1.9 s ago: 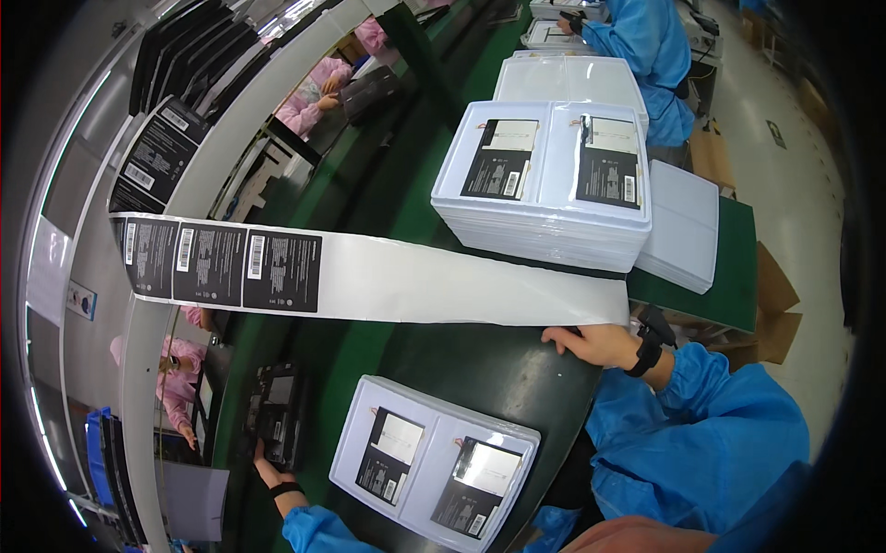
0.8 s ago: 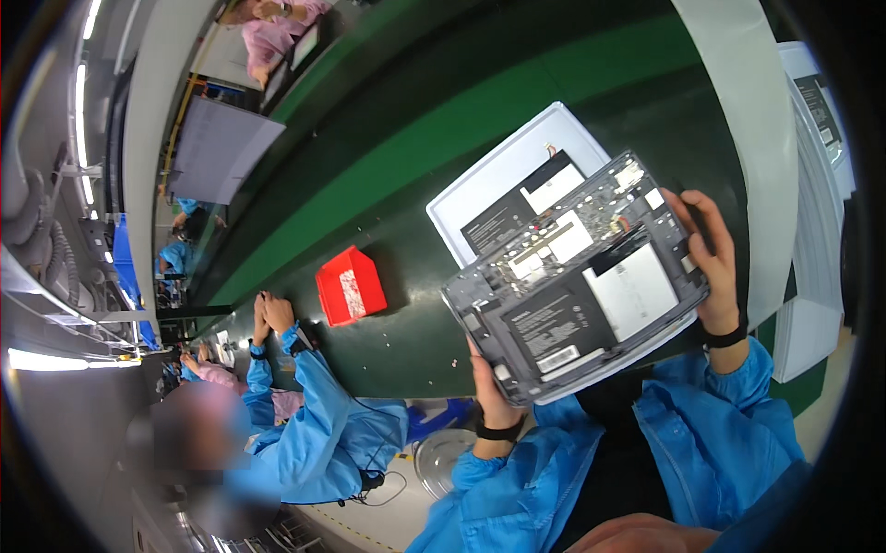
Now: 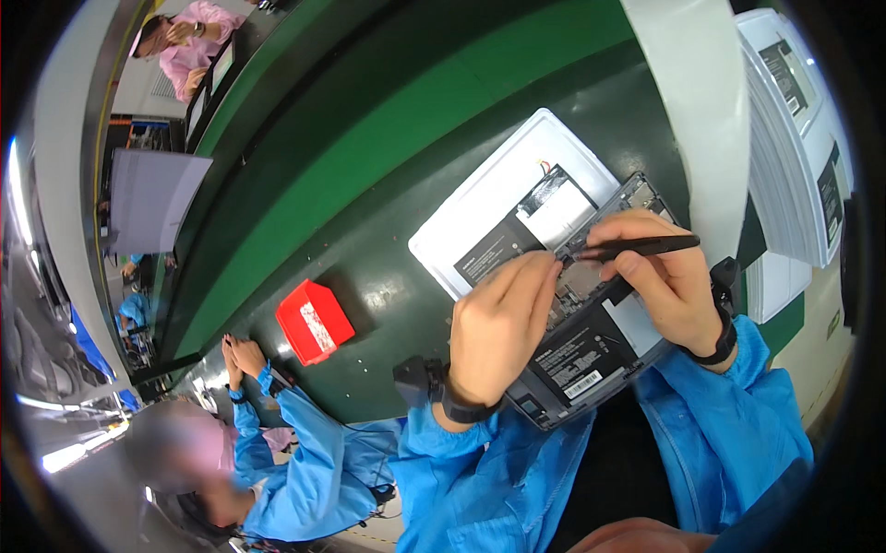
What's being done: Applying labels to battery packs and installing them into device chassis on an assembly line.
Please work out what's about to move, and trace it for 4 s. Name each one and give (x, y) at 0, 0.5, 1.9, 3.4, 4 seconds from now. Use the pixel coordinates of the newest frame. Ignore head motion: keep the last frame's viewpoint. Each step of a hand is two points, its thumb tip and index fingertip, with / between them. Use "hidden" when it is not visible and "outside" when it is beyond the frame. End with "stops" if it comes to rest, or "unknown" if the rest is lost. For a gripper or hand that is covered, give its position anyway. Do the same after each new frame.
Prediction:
open black device chassis with battery: (588, 315) (587, 297) stops
black tweezers: (640, 246) (617, 270) (621, 270) (615, 271) (631, 255)
left hand: (551, 270)/(547, 257) (544, 280)/(543, 266) (542, 282)/(546, 268) (542, 278)/(542, 262) (529, 282)/(534, 265)
right hand: (620, 262)/(602, 233) (585, 281)/(587, 254) (587, 282)/(590, 258) (583, 280)/(584, 256) (600, 278)/(598, 255)

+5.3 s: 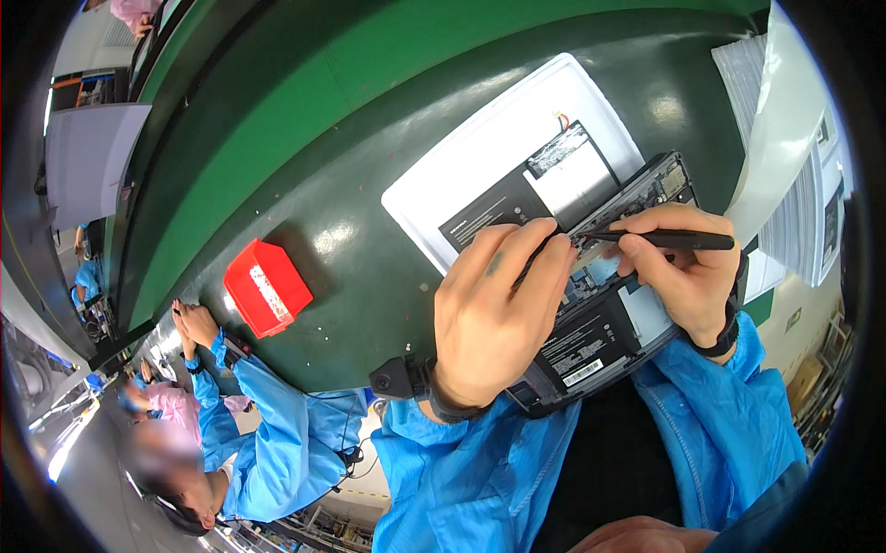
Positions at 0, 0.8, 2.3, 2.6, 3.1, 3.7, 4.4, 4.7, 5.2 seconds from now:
open black device chassis with battery: (598, 293) (606, 287) (620, 280) (588, 286) (370, 40) (345, 46) stops
open black device chassis with battery: hidden hidden hidden hidden (621, 333) (598, 292) (598, 286) stops
black tweezers: (662, 239) (659, 219) (737, 246) (736, 242) (759, 301) (679, 239) (637, 265) (624, 268) (624, 283)
left hand: (557, 260)/(559, 242) (562, 272)/(570, 246) (468, 337)/(460, 295) (518, 380)/(483, 345) (254, 103)/(263, 87) (563, 266)/(559, 236) (546, 259)/(547, 245) (539, 260)/(542, 246) (534, 266)/(540, 248)
right hand: (628, 242)/(627, 222) (624, 229)/(621, 212) (692, 261)/(695, 235) (726, 271)/(721, 234) (751, 339)/(756, 274) (637, 250)/(637, 211) (600, 268)/(605, 243) (590, 271)/(595, 245) (587, 282)/(585, 262)

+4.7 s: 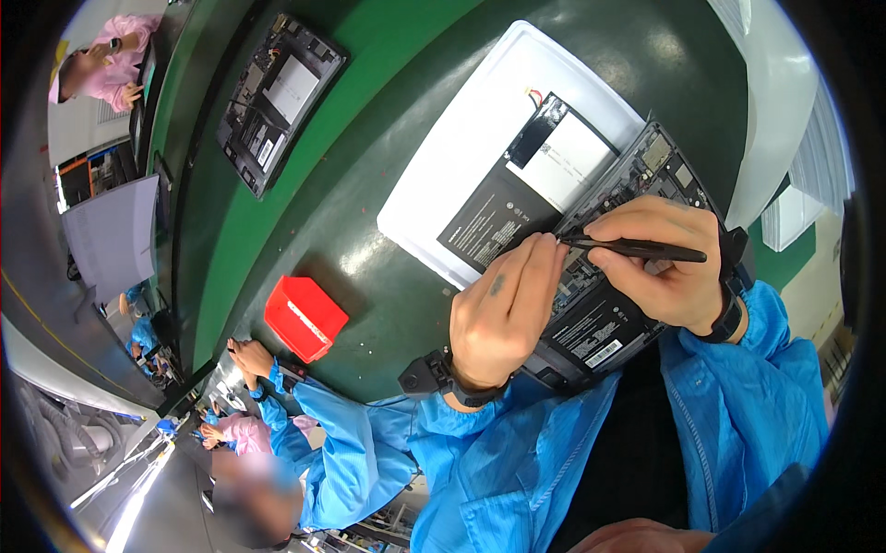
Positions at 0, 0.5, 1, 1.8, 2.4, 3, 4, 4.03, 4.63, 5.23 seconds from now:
black tweezers: (637, 247) (639, 265) (661, 231) (652, 220) (653, 203) (653, 200) (653, 229) (649, 232) (635, 230) (698, 279)
left hand: (549, 251)/(545, 238) (544, 257)/(544, 239) (486, 270)/(490, 256) (549, 249)/(549, 236) (557, 248)/(555, 236) (562, 241)/(553, 234) (541, 274)/(563, 243) (542, 274)/(562, 243) (540, 274)/(558, 243) (500, 285)/(500, 267)
right hand: (601, 255)/(599, 228) (599, 269)/(591, 249) (623, 247)/(619, 219) (616, 229)/(611, 212) (620, 218)/(613, 202) (618, 215)/(610, 198) (614, 241)/(608, 216) (612, 243)/(605, 218) (600, 243)/(594, 219) (644, 285)/(647, 270)

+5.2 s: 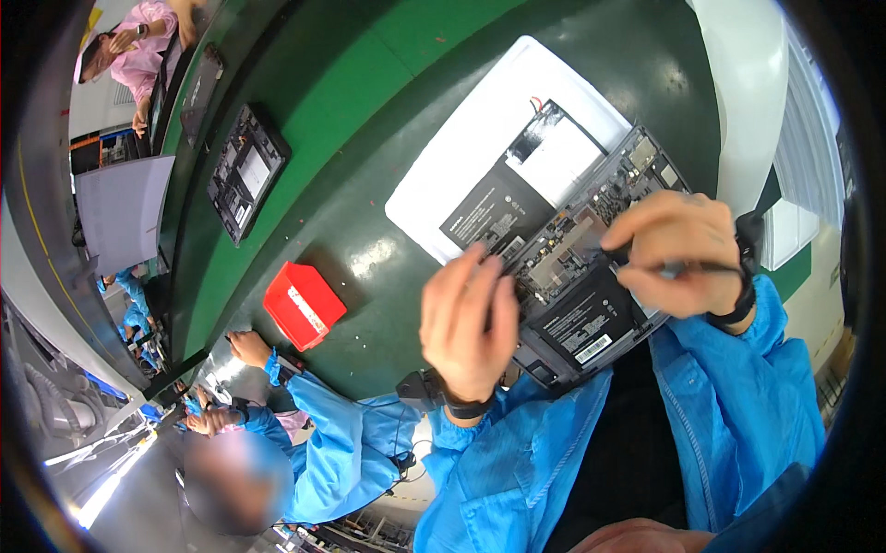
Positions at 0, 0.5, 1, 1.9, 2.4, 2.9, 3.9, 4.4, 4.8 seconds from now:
open black device chassis with battery: (592, 263) (592, 263) (581, 264) (310, 89) (303, 84) stops
black tweezers: (678, 267) (635, 403) (722, 231) (673, 128) hidden hidden hidden hidden hidden
stack of white trays with two batteries on top: (512, 163) (512, 163) (512, 163) (512, 163) (541, 214) (551, 209) (725, 274) (791, 235) hidden
left hand: (491, 279)/(491, 259) (454, 307)/(445, 288) (485, 358)/(473, 334) (284, 150)/(264, 153) (427, 144)/(406, 147) (416, 209)/(405, 200) (692, 245)/(691, 202) (804, 218)/(787, 158) outside
right hand: (626, 274)/(628, 259) (669, 498)/(682, 431) (701, 262)/(719, 247) (688, 160)/(685, 127) (631, 275)/(632, 250) (627, 276)/(631, 228) (747, 341)/(748, 305) (816, 294)/(805, 258) unknown

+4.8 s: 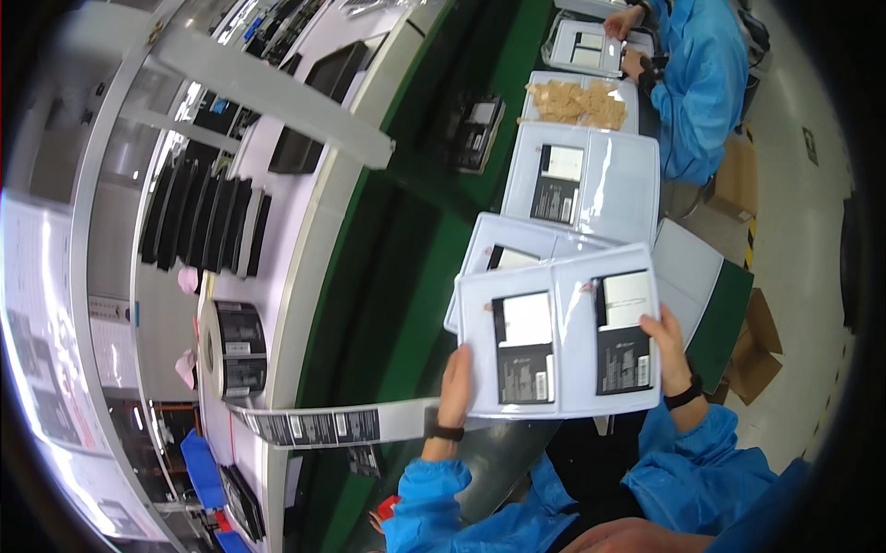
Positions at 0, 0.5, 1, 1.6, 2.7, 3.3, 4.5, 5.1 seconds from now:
stack of white trays with two batteries on top: (558, 335) (553, 340) (565, 321) (565, 321) (565, 321) (565, 321) (591, 155) (589, 185)
white tray with one battery: (581, 184) (581, 184) (584, 181) (611, 160) (664, 317) (676, 299) stops
left hand: (463, 352)/(471, 354) (468, 354)/(471, 355) (519, 222)/(504, 209) (527, 160)/(521, 159) (636, 297)/(611, 291) (637, 336)/(630, 305) (530, 128)/(508, 153) (526, 155)/(505, 183)
right hand: (645, 321)/(637, 309) (659, 228)/(674, 218) (651, 209)/(662, 194) (685, 201)/(700, 180) (707, 352)/(719, 341) (640, 336)/(645, 312) (667, 142)/(656, 162) (663, 174)/(656, 190)

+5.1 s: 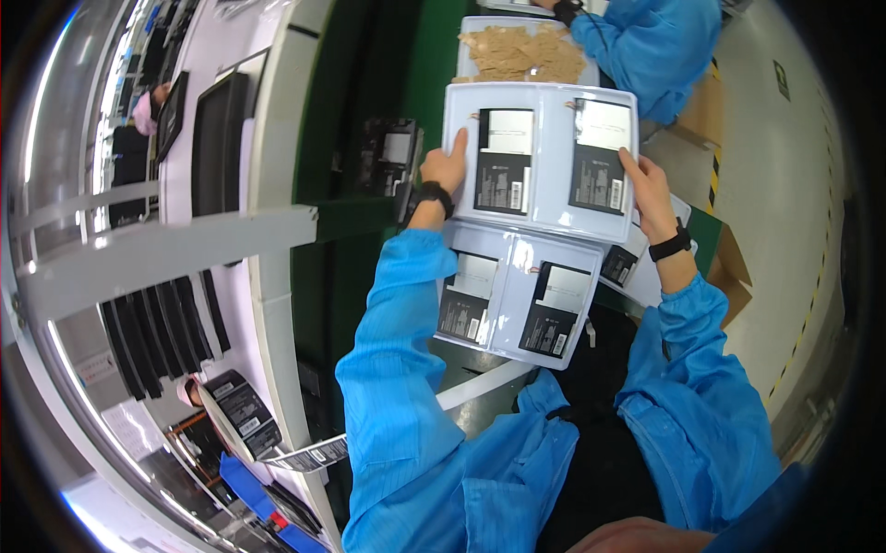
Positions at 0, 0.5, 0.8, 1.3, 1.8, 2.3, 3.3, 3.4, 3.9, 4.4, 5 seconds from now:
stack of white trays with two batteries on top: (540, 159) (534, 154) (519, 147) (505, 149) (505, 149) (505, 149) (505, 149) (505, 149) hidden hidden hidden
white tray with one battery: (637, 263) (639, 253) (620, 247) (613, 248) (624, 250) (631, 257) (671, 230) (602, 187) (527, 157) (532, 167) (539, 167)
left hand: (463, 131)/(444, 157) (451, 134)/(437, 136) (431, 138)/(422, 138) (395, 142)/(384, 150) (393, 139)/(382, 142) (606, 269)/(591, 258) (591, 279)/(573, 252) (517, 225)/(499, 203) (453, 169)/(446, 154) (470, 185)/(442, 175) (645, 379)/(643, 377)
right hand: (626, 151)/(617, 159) (677, 268)/(681, 269) (662, 284)/(671, 291) (654, 286)/(654, 286) (659, 287)/(658, 283) (663, 295)/(665, 286) (736, 241)/(738, 218) (690, 192)/(695, 164) (631, 193)/(630, 162) (616, 204)/(624, 177) (598, 339)/(591, 334)

